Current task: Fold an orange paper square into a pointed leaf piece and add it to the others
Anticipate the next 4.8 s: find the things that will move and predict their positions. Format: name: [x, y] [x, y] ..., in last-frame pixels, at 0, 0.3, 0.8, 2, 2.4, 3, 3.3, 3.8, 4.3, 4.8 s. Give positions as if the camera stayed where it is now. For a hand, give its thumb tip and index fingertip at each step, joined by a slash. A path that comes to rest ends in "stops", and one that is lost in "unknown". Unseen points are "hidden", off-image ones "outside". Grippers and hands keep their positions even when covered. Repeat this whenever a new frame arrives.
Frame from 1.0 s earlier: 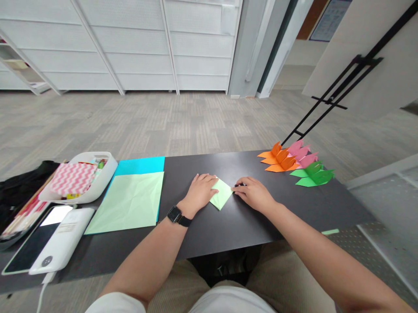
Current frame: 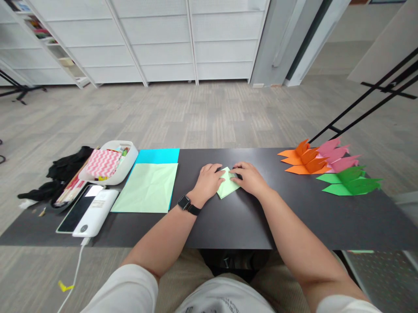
left hand: [224, 179]/[226, 174] [224, 187]/[229, 176] [225, 198]/[230, 176] [226, 185]/[232, 177] [224, 184]/[234, 184] [228, 192]/[233, 187] [228, 184]/[231, 185] [231, 185]/[231, 182] [231, 187]/[232, 181] [228, 184]/[229, 178]
right hand: [233, 179]/[229, 174] [233, 179]/[228, 173] [240, 172]/[232, 170] [240, 179]/[234, 173] [240, 182]/[234, 180] [239, 178]/[236, 179] [237, 177]/[235, 178] [234, 177]/[233, 178] [234, 175]/[234, 167] [240, 169]/[241, 160]

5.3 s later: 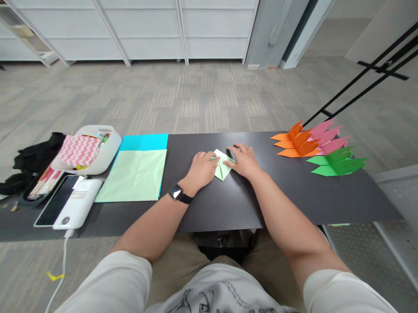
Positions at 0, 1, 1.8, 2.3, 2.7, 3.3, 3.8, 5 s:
left hand: [216, 165]/[221, 162] [222, 172]/[221, 161] [224, 178]/[222, 161] [224, 178]/[222, 160] [220, 170]/[218, 155] [204, 159]/[212, 152] [205, 159]/[212, 150] [210, 161]/[209, 163]
right hand: [225, 161]/[226, 149] [221, 172]/[226, 146] [225, 162]/[235, 142] [233, 150]/[237, 139] [225, 162]/[224, 156] [231, 158]/[227, 153] [232, 158]/[227, 154] [224, 170]/[220, 161]

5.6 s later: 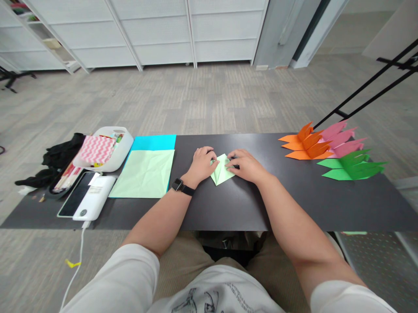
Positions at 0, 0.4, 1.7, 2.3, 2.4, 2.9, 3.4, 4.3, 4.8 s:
light green folded paper: [222, 170] [221, 170] [229, 165] stops
left hand: [217, 162]/[216, 161] [217, 161]/[216, 161] [224, 171]/[228, 169] [225, 182]/[228, 183] [225, 183]/[228, 183] [225, 173]/[227, 167] [227, 179]/[227, 163] [228, 177]/[223, 157] [228, 177]/[223, 158]
right hand: [229, 169]/[225, 168] [226, 168]/[220, 166] [232, 162]/[226, 161] [232, 163]/[226, 159] [232, 163]/[227, 158] [231, 163]/[227, 158] [231, 163]/[227, 158] [232, 164]/[229, 155] [232, 164]/[227, 164]

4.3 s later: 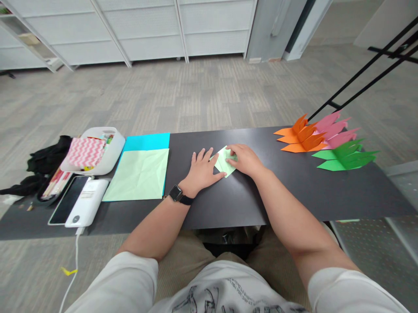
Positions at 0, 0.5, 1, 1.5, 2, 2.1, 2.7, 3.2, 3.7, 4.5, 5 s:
light green folded paper: [225, 162] [225, 162] [227, 162] [226, 162] [226, 162] [226, 162] [227, 167] [226, 169] [224, 173] [224, 170] [225, 170]
left hand: [225, 174]/[219, 154] [225, 174]/[219, 154] [224, 173]/[225, 161] [219, 167]/[225, 162] [219, 168]/[225, 162] [220, 168]/[224, 162] [222, 167]/[221, 167] [219, 164]/[218, 159] [219, 163]/[219, 164] [216, 161]/[219, 157] [219, 166]/[220, 163]
right hand: [229, 160]/[225, 152] [228, 161]/[223, 160] [228, 159]/[223, 159] [228, 158]/[221, 158] [227, 158]/[222, 159] [227, 158]/[223, 158] [228, 159]/[227, 153] [232, 159]/[227, 154] [228, 162]/[222, 160] [229, 161]/[225, 154] [229, 161]/[225, 162]

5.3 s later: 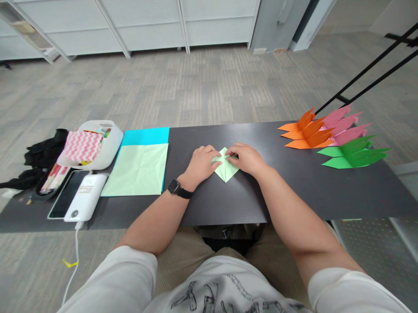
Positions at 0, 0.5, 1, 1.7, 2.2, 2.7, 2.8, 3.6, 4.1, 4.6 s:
left hand: [220, 162]/[221, 158] [220, 158]/[219, 159] [220, 158]/[219, 159] [220, 159]/[219, 160] [220, 158]/[219, 159] [220, 158]/[219, 160] [220, 157]/[220, 159] [216, 154]/[219, 154] [205, 171]/[219, 166] [206, 174]/[220, 166]

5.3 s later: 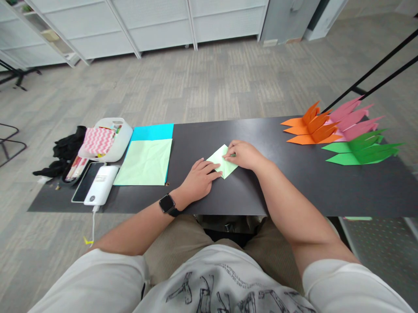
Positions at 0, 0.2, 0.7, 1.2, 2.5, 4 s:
left hand: [211, 179]/[223, 176] [212, 181]/[223, 179] [210, 181]/[223, 178] [212, 185]/[225, 180] [211, 153]/[212, 153] [222, 152]/[220, 154]

